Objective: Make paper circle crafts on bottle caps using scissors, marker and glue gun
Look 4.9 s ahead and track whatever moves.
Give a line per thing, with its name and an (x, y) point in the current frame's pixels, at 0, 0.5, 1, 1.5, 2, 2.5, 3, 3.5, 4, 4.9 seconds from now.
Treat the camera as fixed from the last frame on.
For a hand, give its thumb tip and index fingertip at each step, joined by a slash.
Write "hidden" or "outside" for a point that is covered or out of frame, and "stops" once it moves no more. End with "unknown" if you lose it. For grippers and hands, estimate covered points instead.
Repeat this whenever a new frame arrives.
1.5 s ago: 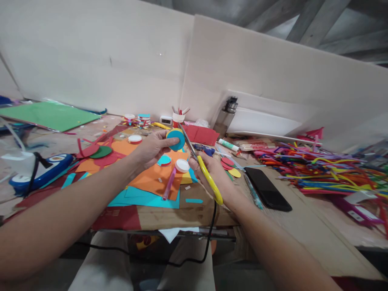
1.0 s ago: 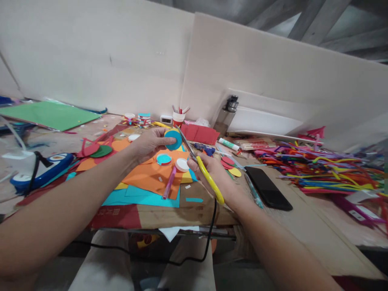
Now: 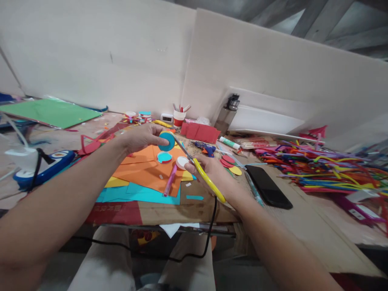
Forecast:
yellow-handled scissors: (197, 165) (216, 150) (218, 150) (202, 158) (200, 161) (202, 158) (202, 158) (202, 159) (202, 160) (201, 163)
blue paper circle: (167, 141) (176, 147) (191, 153) (169, 128) (165, 124) (178, 136) (178, 137) (177, 137) (175, 137) (171, 140)
yellow paper circle: hidden (183, 146) (180, 136) (176, 126) (171, 118) hidden hidden hidden hidden hidden
left hand: (171, 144)/(170, 142) (180, 149)/(178, 148) (197, 153)/(196, 153) (173, 124)/(170, 126) (170, 121)/(166, 124) (182, 133)/(180, 136) (183, 135)/(181, 137) (183, 136)/(180, 136) (181, 136)/(177, 137) (175, 140)/(175, 139)
right hand: (183, 164)/(194, 172) (196, 148)/(202, 146) (195, 147)/(204, 142) (190, 157)/(193, 162) (188, 158)/(193, 167) (191, 155)/(194, 163) (190, 154)/(196, 164) (189, 157)/(194, 165) (188, 161)/(196, 169) (187, 164)/(197, 172)

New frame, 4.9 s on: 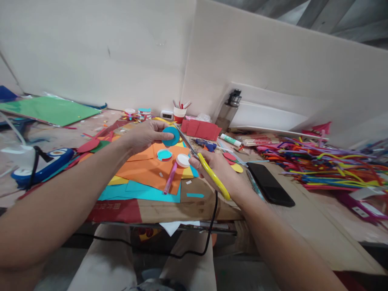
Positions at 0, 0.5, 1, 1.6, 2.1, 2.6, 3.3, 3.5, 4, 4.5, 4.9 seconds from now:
yellow-handled scissors: (201, 160) (200, 161) (200, 160) (200, 162) (199, 163) (203, 158) (203, 165) (209, 162) stops
blue paper circle: (171, 137) (173, 142) (174, 142) (171, 143) (168, 145) (165, 143) (171, 138) (174, 139) (171, 141) (167, 151) (165, 146)
yellow paper circle: hidden hidden hidden hidden hidden hidden (180, 139) (185, 142) (190, 142) (183, 144) (180, 136)
left hand: (175, 137)/(174, 136) (177, 143)/(176, 144) (179, 143)/(178, 143) (174, 146)/(174, 146) (170, 148)/(170, 149) (168, 145)/(167, 146) (177, 137)/(174, 136) (180, 138)/(179, 139) (173, 137)/(174, 135) (184, 143)/(175, 146) (180, 139)/(173, 141)
right hand: (187, 161)/(198, 169) (187, 162)/(196, 169) (189, 161)/(195, 168) (187, 164)/(198, 171) (186, 166)/(197, 172) (190, 160)/(198, 167) (201, 154)/(200, 152) (185, 143)/(182, 144) (193, 140)/(193, 143) (186, 143)/(185, 144) (203, 138)/(205, 144)

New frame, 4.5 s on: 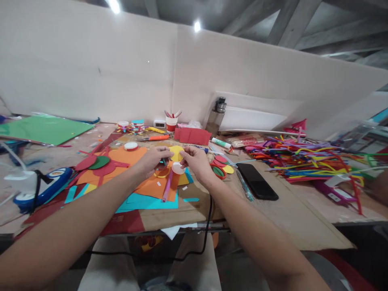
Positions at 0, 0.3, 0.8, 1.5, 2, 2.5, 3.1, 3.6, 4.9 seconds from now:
blue paper circle: (162, 162) (160, 157) (157, 155) (157, 152) (163, 151) (168, 152) (167, 152) (164, 150) (164, 150)
yellow paper circle: (176, 154) (173, 147) (167, 145) (167, 142) (172, 140) (176, 142) (174, 141) (172, 137) (173, 137)
blue glue gun: (204, 150) (204, 150) (207, 143) (210, 135) (202, 133) (195, 137) (195, 138) hidden (195, 138)
left hand: (177, 153)/(170, 156) (173, 149)/(167, 151) (169, 146)/(161, 150) (166, 143)/(164, 146) (170, 142)/(169, 145) (175, 144)/(173, 148) (174, 144)/(173, 147) stops
right hand: (179, 152)/(179, 153) (194, 145)/(197, 150) unknown

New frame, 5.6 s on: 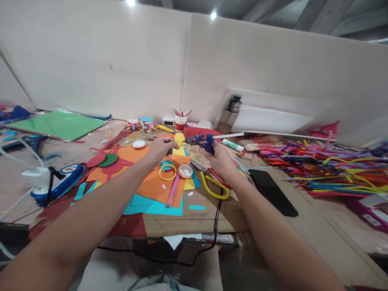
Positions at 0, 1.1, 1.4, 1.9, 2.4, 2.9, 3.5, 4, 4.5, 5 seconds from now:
blue paper circle: (170, 151) (172, 154) (172, 155) (176, 155) (183, 145) (190, 148) stops
yellow paper circle: (179, 139) (184, 142) (185, 142) (187, 145) (196, 144) (196, 144) (194, 144) (193, 144) hidden hidden
blue glue gun: (206, 142) (211, 148) hidden hidden hidden (225, 159) stops
left hand: (177, 145)/(177, 148) (181, 147)/(178, 150) (181, 147)/(178, 149) (187, 147)/(182, 151) (182, 151)/(183, 146) (190, 150)/(184, 148) (189, 147)/(180, 147) (188, 145)/(180, 146) (191, 148)/(187, 149) (189, 147)/(187, 148)
right hand: (202, 150)/(202, 142) (207, 151)/(210, 155) unknown

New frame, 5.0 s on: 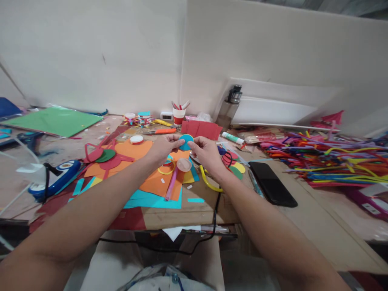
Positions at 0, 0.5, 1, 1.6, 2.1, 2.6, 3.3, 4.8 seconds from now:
left hand: (187, 140)/(185, 141) (187, 143)/(184, 144) (194, 144)/(187, 146) (194, 142)/(189, 145) (191, 152)/(189, 153) (189, 144)/(183, 150) (163, 147)/(164, 149) (182, 135)/(186, 136)
right hand: (187, 141)/(190, 145) (187, 148)/(183, 139) (188, 142)/(195, 148) (187, 143)/(193, 145) (186, 144)/(192, 146) (189, 142)/(191, 144) (187, 148)/(190, 144) (188, 136)/(195, 142)

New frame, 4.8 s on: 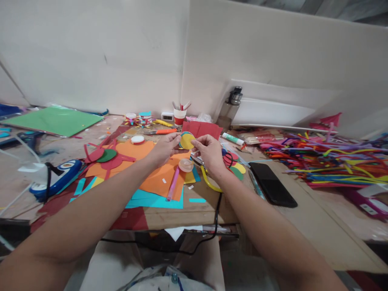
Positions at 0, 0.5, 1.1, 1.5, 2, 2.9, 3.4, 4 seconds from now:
yellow paper circle: (187, 141) (188, 140) (190, 143) (188, 143) (184, 143) (186, 147) (186, 149) (196, 148)
left hand: (184, 136)/(187, 137) (185, 135)/(187, 137) (193, 143)/(193, 140) (192, 143)/(192, 141) (188, 143)/(187, 141) (184, 140)/(187, 144) (186, 140)/(187, 145) (177, 145)/(176, 141)
right hand: (190, 137)/(197, 142) (191, 138)/(197, 142) (190, 140)/(195, 141) (191, 141)/(193, 143) (185, 146)/(191, 139) (189, 152)/(185, 139) (188, 148)/(192, 146) (197, 145)/(197, 141)

